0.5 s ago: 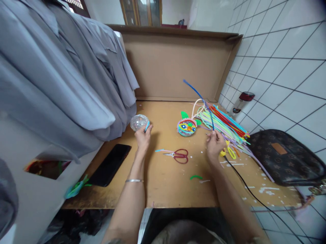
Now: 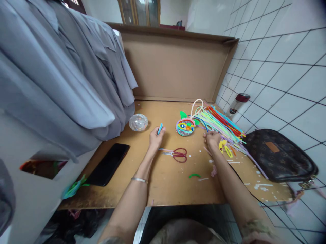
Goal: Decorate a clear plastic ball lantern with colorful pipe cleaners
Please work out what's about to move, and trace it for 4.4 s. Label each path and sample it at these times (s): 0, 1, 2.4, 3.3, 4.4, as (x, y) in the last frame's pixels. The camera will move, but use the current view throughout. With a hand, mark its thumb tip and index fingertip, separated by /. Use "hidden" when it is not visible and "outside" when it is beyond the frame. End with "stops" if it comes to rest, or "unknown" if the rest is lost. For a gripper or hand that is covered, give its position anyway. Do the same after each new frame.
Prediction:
short light blue pipe cleaner: (160, 129) (177, 142) (182, 139) (188, 136) (184, 134)
left hand: (165, 129)/(162, 133) (182, 138)/(178, 144) (182, 140)/(180, 145) (173, 134)/(171, 140) (176, 137)/(178, 137)
right hand: (207, 133)/(205, 133) (182, 137)/(182, 139) (184, 137)/(185, 137) (198, 133)/(201, 136) (192, 135)/(190, 132)

